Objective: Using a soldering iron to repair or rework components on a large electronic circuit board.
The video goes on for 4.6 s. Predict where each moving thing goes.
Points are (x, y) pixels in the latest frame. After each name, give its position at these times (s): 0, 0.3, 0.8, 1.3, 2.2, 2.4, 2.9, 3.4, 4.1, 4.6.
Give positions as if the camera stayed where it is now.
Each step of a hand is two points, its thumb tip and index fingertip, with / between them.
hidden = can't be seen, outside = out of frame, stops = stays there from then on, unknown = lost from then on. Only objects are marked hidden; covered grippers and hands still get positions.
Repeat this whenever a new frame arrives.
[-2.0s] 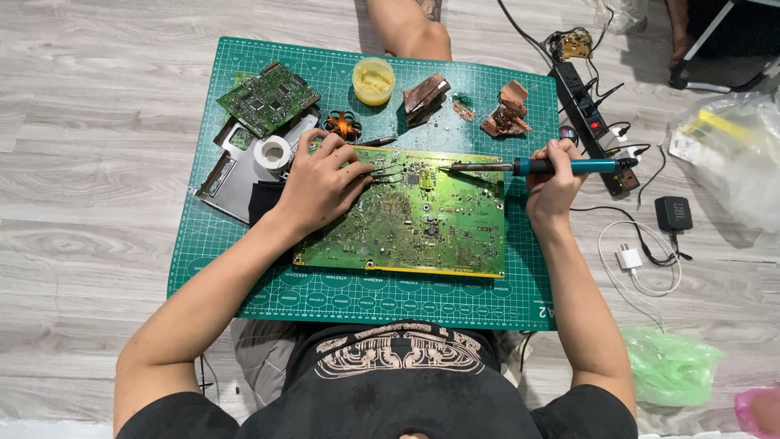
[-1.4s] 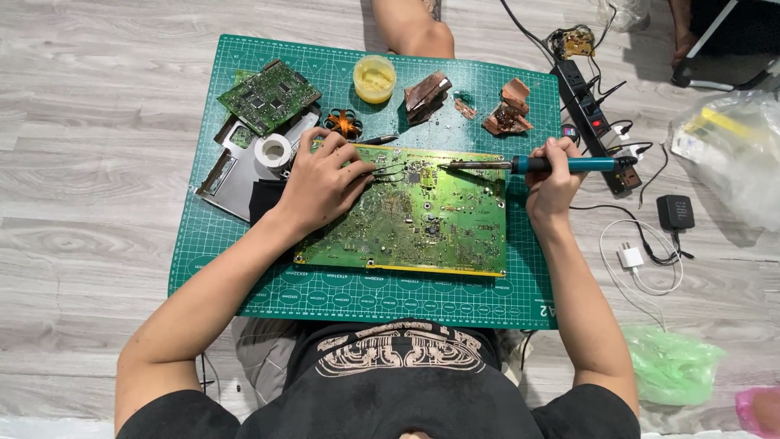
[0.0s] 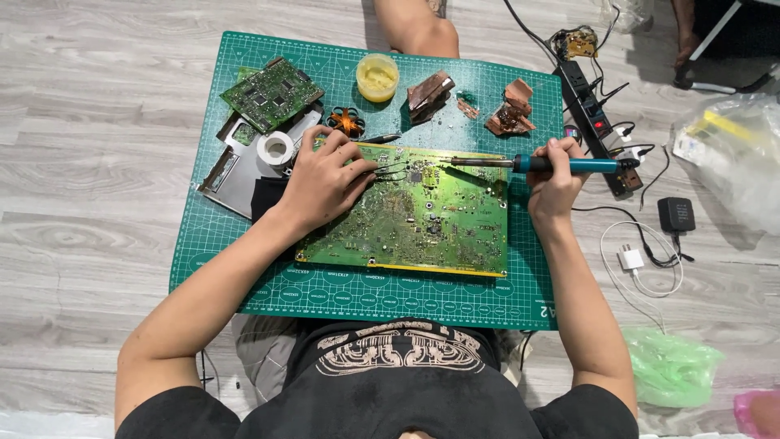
teal-handled soldering iron: (531, 163) (533, 161) (530, 159) (534, 161) (543, 160) stops
right hand: (560, 137)/(551, 155) (560, 136)/(551, 153) (554, 138)/(543, 153) (561, 140)/(549, 155) (571, 140)/(561, 155) (570, 141)/(559, 156) (574, 140)/(563, 154) (577, 140)/(563, 155) (570, 141)/(559, 159) (570, 141)/(557, 157)

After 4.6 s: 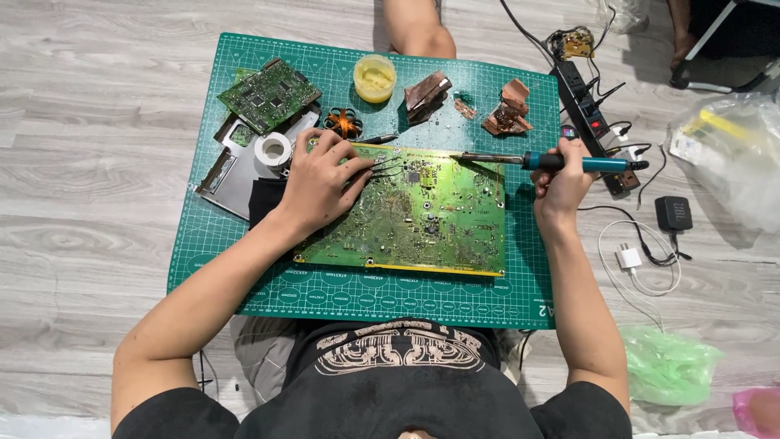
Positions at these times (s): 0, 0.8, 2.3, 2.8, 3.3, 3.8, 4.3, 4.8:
left hand: (371, 166)/(371, 164) (371, 167)/(371, 165) (370, 168)/(372, 165) (370, 169)/(371, 166) (369, 169)/(367, 166) (370, 165)/(368, 159) (371, 164)/(355, 171) (366, 158)/(359, 160)

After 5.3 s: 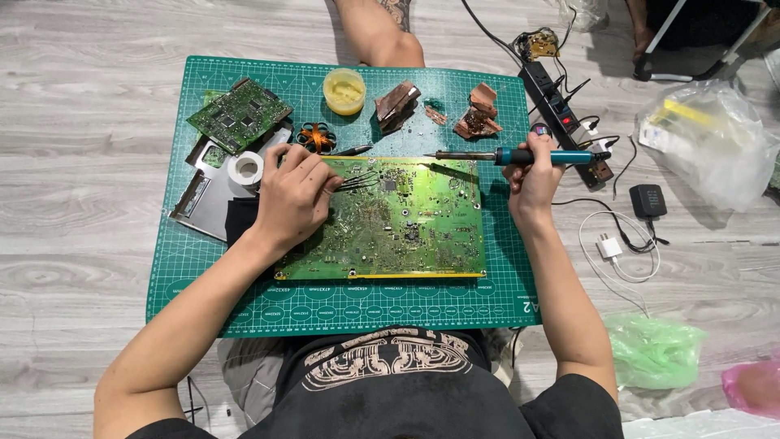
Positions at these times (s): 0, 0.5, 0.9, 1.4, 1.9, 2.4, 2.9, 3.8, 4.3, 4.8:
teal-handled soldering iron: (513, 156) (513, 156) (512, 156) (513, 156) (512, 158) (505, 162) (502, 169) (495, 171) stops
left hand: (346, 172)/(331, 179) (337, 172)/(336, 171) (349, 183)/(344, 176) (347, 179)/(340, 177) (346, 174)/(335, 176) (342, 178)/(341, 178) (342, 173)/(344, 171) (350, 180)/(348, 177) stops
right hand: (536, 134)/(524, 150) (536, 133)/(524, 148) (536, 135)/(524, 149) (536, 135)/(524, 149) (535, 136)/(524, 150) (524, 137)/(519, 153) (521, 139)/(517, 157) (512, 144)/(508, 163) (511, 145)/(507, 164) (508, 145)/(502, 164)

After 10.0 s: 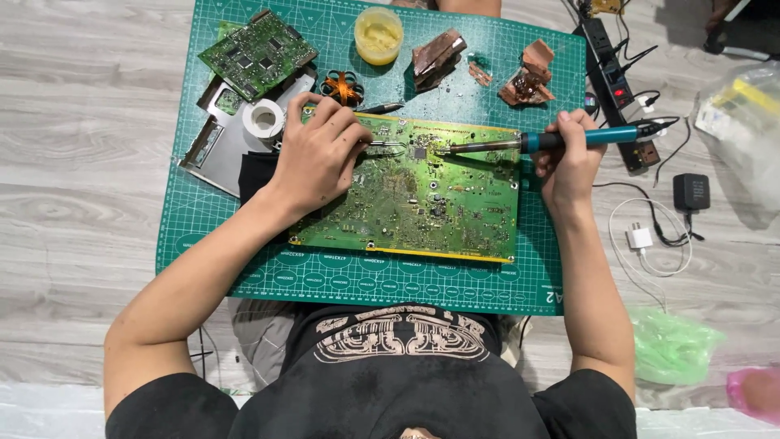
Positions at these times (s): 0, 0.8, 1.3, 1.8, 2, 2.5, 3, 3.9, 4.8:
black metal tweezers: (370, 144) (362, 137) (366, 131) (361, 134) (358, 133) (355, 131) (356, 133) (358, 142) (363, 146)
left hand: (369, 135)/(366, 137) (365, 126)/(377, 120) (356, 130)/(370, 122) (365, 125)/(362, 127) (360, 123)/(359, 126) (355, 121)/(352, 123) (358, 129)/(357, 126) (365, 135)/(365, 129) (368, 143)/(372, 136)

